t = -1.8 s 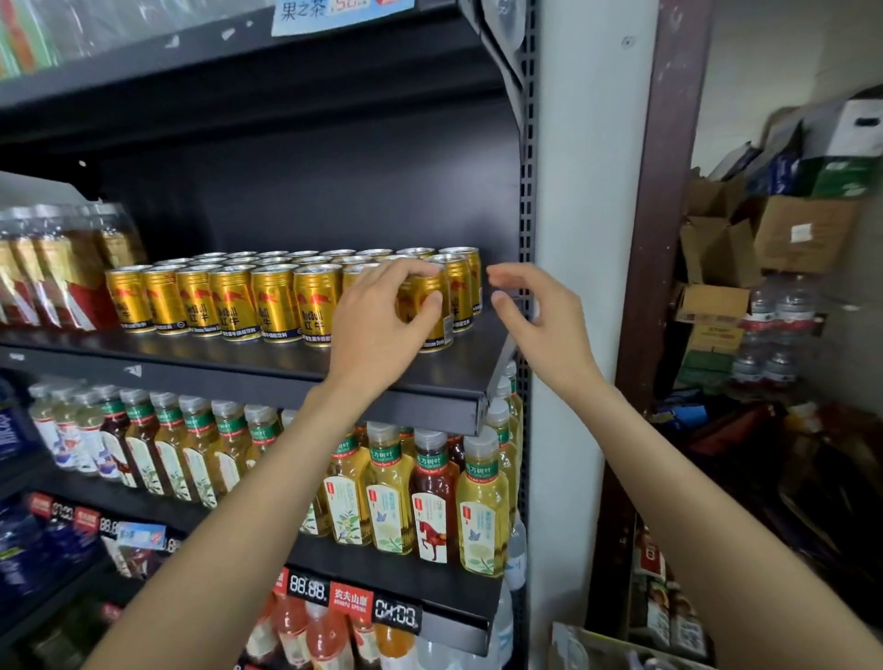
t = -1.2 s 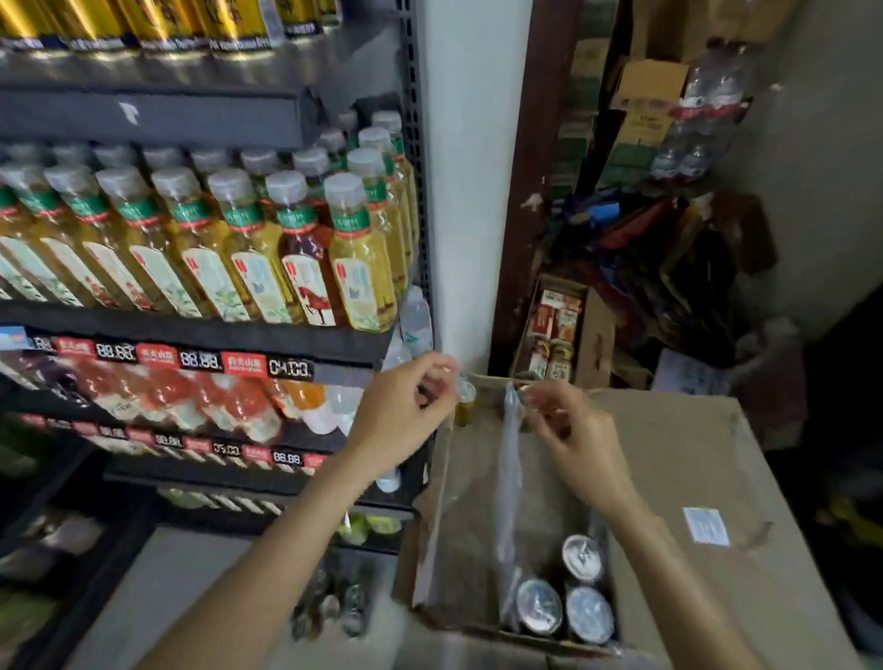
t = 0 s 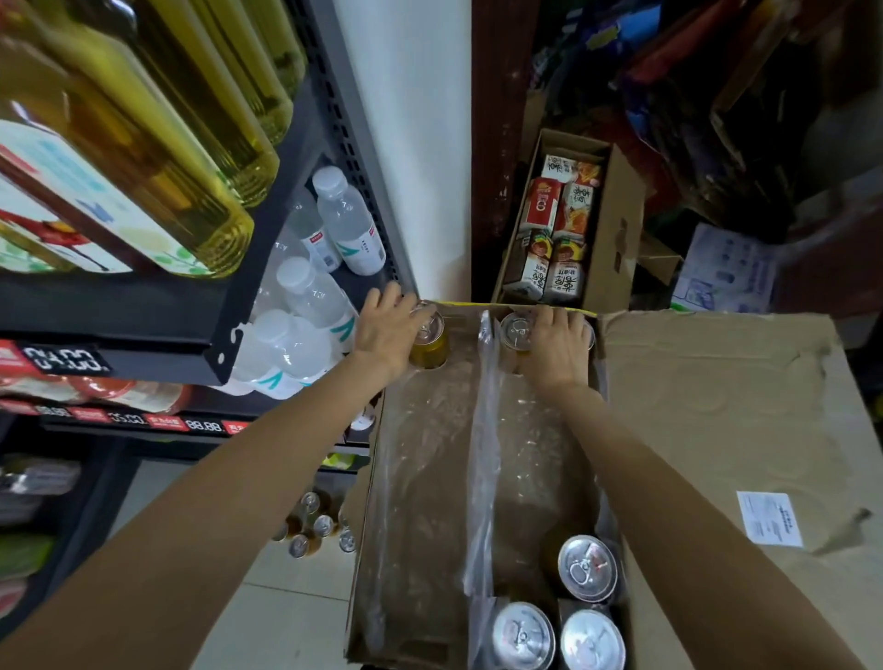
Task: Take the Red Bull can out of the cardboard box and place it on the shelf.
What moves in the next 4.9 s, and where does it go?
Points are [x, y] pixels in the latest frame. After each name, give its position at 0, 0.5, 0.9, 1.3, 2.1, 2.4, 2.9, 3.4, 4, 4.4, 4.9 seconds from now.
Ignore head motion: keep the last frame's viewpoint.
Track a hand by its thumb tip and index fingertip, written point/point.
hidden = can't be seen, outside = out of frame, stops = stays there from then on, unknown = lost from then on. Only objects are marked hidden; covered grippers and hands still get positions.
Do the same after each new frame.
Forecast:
gold Red Bull can: [429, 340] [433, 347] [443, 365] [319, 511] hidden hidden hidden hidden hidden hidden hidden
gold Red Bull can: [517, 338] [526, 358] [567, 393] [567, 504] hidden hidden hidden hidden hidden hidden hidden
left hand: [400, 340]/[433, 291] [418, 334]/[442, 298] [456, 387]/[447, 321] [312, 484]/[357, 362] unknown
right hand: [519, 346]/[540, 316] [511, 378]/[543, 342] [559, 387]/[593, 335] [590, 416]/[537, 387] unknown

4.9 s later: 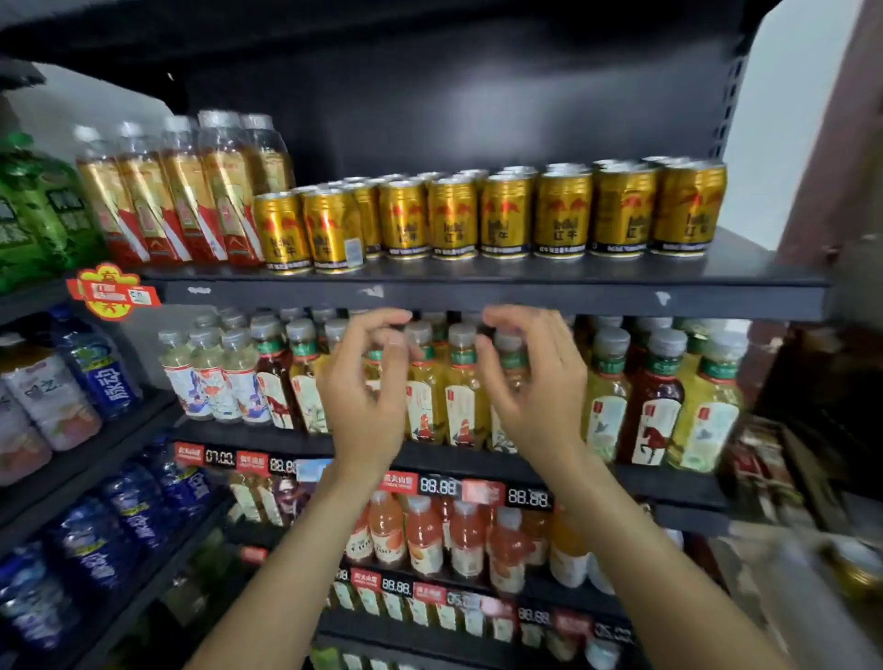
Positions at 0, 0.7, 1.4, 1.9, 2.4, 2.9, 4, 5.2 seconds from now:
gold Red Bull can: outside outside outside outside outside outside [386, 205] [384, 230]
gold Red Bull can: hidden hidden outside outside outside outside [481, 195] [436, 228]
left hand: [394, 327]/[408, 315] outside outside outside outside/[856, 642] outside/[794, 593] [416, 189]/[391, 170] [395, 214]/[362, 170]
right hand: [486, 331]/[487, 312] outside outside outside outside outside [463, 179]/[480, 171] [416, 224]/[471, 176]

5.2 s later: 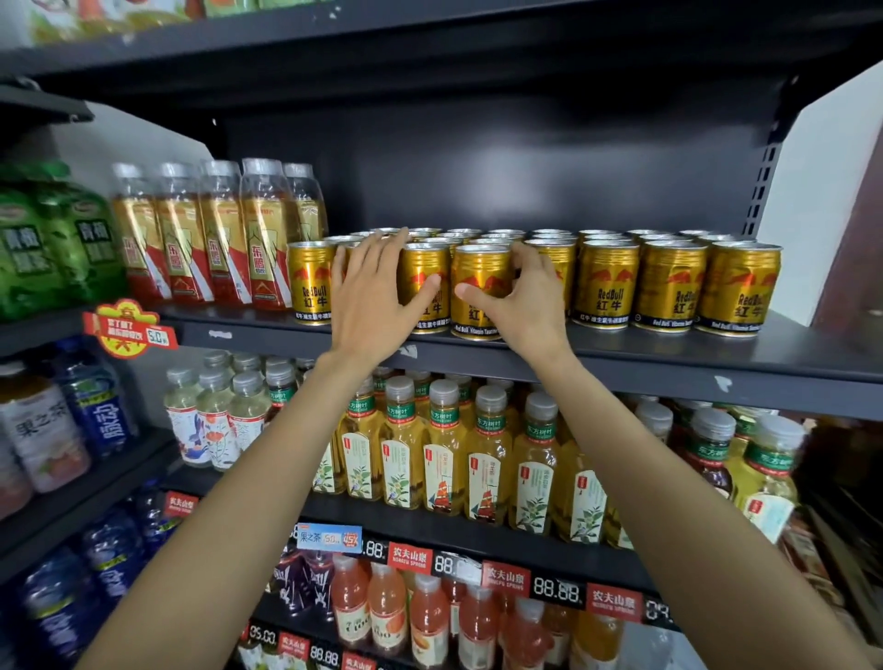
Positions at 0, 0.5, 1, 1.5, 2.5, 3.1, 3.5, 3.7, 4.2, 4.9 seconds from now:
gold Red Bull can: [480, 290] [521, 306] stops
gold Red Bull can: outside outside outside outside outside outside outside outside outside [576, 586]
gold Red Bull can: hidden hidden hidden outside outside outside outside outside outside [703, 587]
left hand: [435, 271]/[403, 224] [554, 379]/[564, 373] outside outside outside outside outside outside outside [611, 613]/[551, 522]
right hand: [456, 283]/[513, 238] [682, 389]/[677, 374] outside outside outside outside outside outside outside [716, 555]/[665, 516]

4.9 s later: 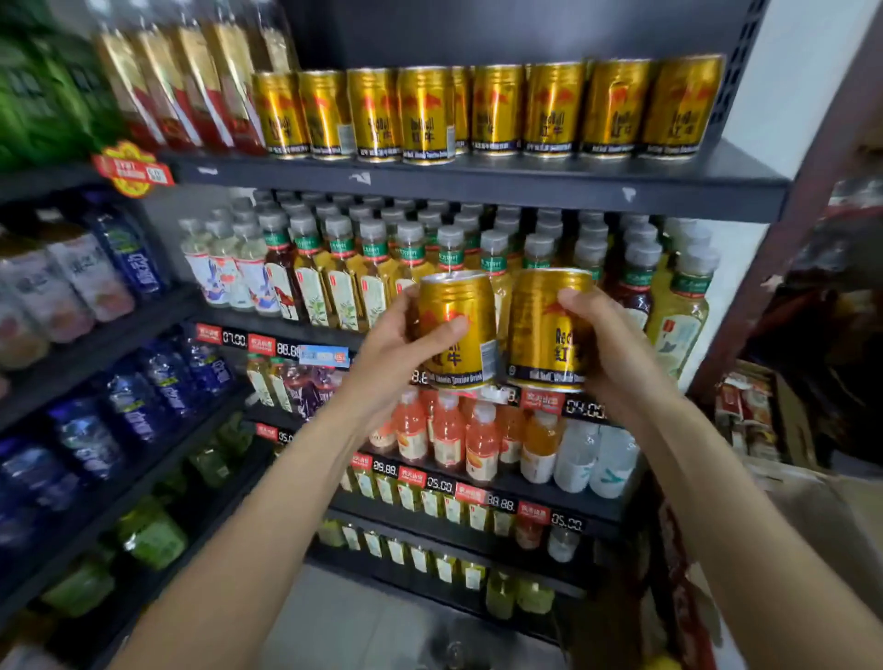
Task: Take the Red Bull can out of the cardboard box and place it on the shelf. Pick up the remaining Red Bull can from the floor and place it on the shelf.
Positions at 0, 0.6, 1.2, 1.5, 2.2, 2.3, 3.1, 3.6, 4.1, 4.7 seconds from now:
gold Red Bull can: [457, 329] [488, 86] [483, 114] [482, 114] [480, 107] stops
gold Red Bull can: [549, 329] [570, 80] [559, 89] [543, 113] [545, 126] stops
left hand: [466, 331]/[448, 291] [513, 78]/[477, 22] [500, 99]/[480, 52] [501, 100]/[484, 40] [416, 124]/[422, 116] [399, 189]/[404, 187] outside outside outside outside/[435, 664]
right hand: [551, 297]/[541, 290] [555, 36]/[594, 21] [548, 48]/[597, 15] [528, 72]/[576, 37] [512, 131]/[525, 116] [498, 203]/[508, 184] outside outside outside outside

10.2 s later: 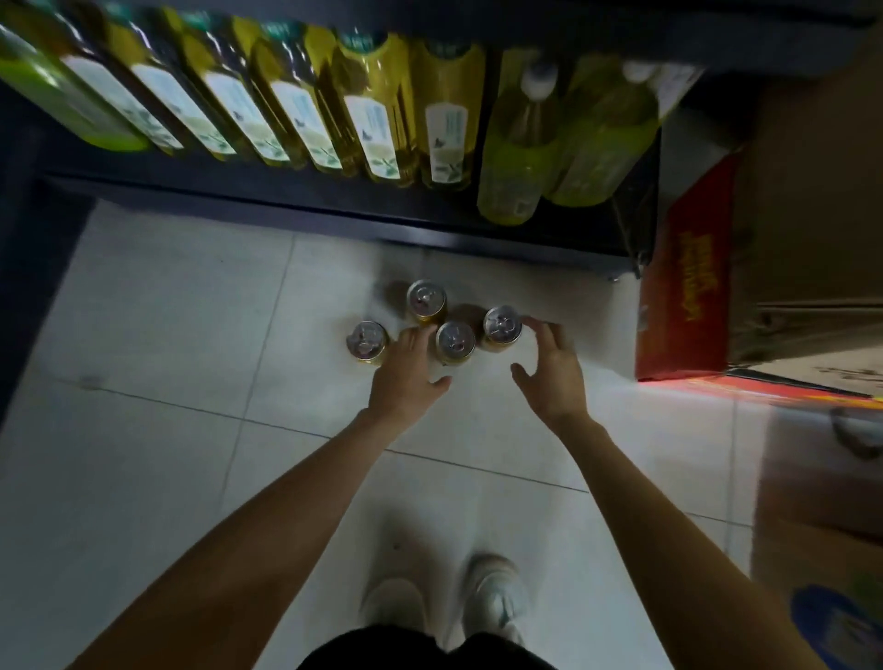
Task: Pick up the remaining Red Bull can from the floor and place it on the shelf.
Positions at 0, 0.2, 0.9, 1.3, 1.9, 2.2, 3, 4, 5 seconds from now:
gold Red Bull can: [454, 343] [457, 343] [391, 364] hidden hidden hidden hidden hidden hidden
gold Red Bull can: [501, 327] [497, 329] [544, 338] hidden hidden hidden hidden hidden hidden
left hand: [453, 378]/[435, 329] [465, 369]/[446, 311] [430, 365]/[404, 304] unknown
right hand: [511, 366]/[525, 321] [496, 354]/[509, 297] [510, 355]/[573, 300] unknown

